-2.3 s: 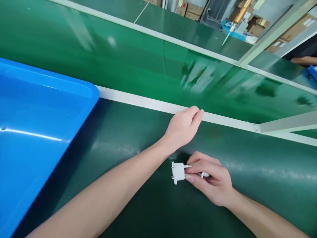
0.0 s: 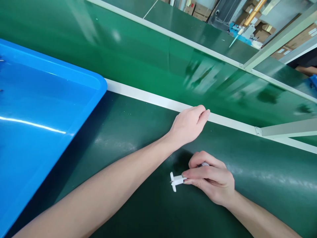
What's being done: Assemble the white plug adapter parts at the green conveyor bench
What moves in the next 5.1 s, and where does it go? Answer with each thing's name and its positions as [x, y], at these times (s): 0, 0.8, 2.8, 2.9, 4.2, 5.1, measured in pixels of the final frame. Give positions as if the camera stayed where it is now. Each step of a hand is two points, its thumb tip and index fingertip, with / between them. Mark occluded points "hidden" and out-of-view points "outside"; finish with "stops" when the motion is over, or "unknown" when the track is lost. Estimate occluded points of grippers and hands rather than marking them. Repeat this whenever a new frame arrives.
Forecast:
white two-pin plug cap: [177, 180] [185, 179] [179, 177] [180, 178] [183, 191] [175, 190]
white two-pin plug cap: [205, 165] [205, 173] [202, 173] [204, 173] [207, 180] [200, 181]
left hand: [209, 111]/[199, 122] [209, 112]/[200, 122] [205, 117]/[200, 126] [206, 115]/[200, 124] stops
right hand: [189, 178]/[183, 177] [193, 174]/[189, 175] [186, 174]/[186, 178] [188, 171]/[188, 178] [190, 183]/[188, 184] [185, 186]/[180, 187]

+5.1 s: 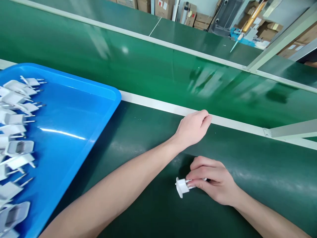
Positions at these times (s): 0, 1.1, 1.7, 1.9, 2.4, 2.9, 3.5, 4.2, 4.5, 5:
white two-pin plug cap: [182, 187] outside [202, 198] [174, 212] [163, 200] [146, 173] [157, 185] [153, 182] [152, 186] [154, 189]
white two-pin plug cap: [205, 178] hidden [218, 201] [185, 223] [171, 204] [174, 194] [177, 183] stops
left hand: [211, 116]/[205, 126] [212, 113]/[207, 121] [204, 115]/[205, 124] [151, 230]/[160, 210] [154, 217]/[163, 202] [140, 183]/[145, 192] [149, 183]/[151, 187] [142, 182]/[143, 197] [144, 182]/[147, 189] [148, 181]/[151, 187]
right hand: [191, 182]/[186, 184] outside [189, 204]/[198, 186] [176, 205]/[177, 190] [156, 200]/[161, 188] unknown

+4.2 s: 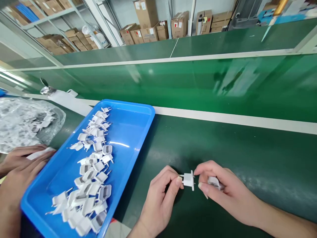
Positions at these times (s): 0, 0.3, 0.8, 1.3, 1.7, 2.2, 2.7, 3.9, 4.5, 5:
white two-pin plug cap: [188, 180] [188, 183] [190, 186] [192, 186] [194, 184] [196, 185] [193, 180] [191, 188] [194, 198] [198, 178]
white two-pin plug cap: [214, 182] [214, 181] [212, 182] [212, 192] [213, 189] [211, 189] [213, 180] hidden hidden [213, 183]
white adapter housing with circuit board: [72, 93] [72, 93] [72, 93] [72, 93] [72, 93] [72, 93] [72, 93] [72, 93] [72, 93] [121, 99]
left hand: [178, 178]/[181, 192] [180, 178]/[183, 185] [183, 178]/[186, 184] [185, 179]/[187, 183] [187, 181]/[189, 184] [188, 182]/[190, 185] [185, 182]/[188, 184] [186, 187]/[187, 187] [187, 196]/[191, 196] [128, 96]/[126, 91]
right hand: [200, 184]/[194, 178] [200, 182]/[195, 172] [197, 187]/[193, 173] [196, 195]/[192, 185] [195, 196]/[191, 183] [201, 173]/[201, 188] [198, 182]/[194, 171] unknown

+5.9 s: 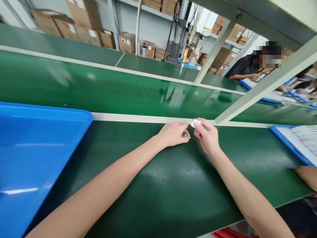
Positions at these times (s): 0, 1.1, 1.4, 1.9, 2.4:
white two-pin plug cap: [195, 123] [189, 131] [188, 131] [188, 131] [186, 135]
left hand: [188, 136]/[185, 132] [188, 139]/[187, 129] [187, 140]/[188, 129] [194, 143]/[184, 133] [190, 147]/[180, 137]
right hand: [195, 122]/[194, 123] [187, 131]/[191, 133] [187, 131]/[189, 130] [188, 131]/[190, 131] [185, 135]/[186, 135]

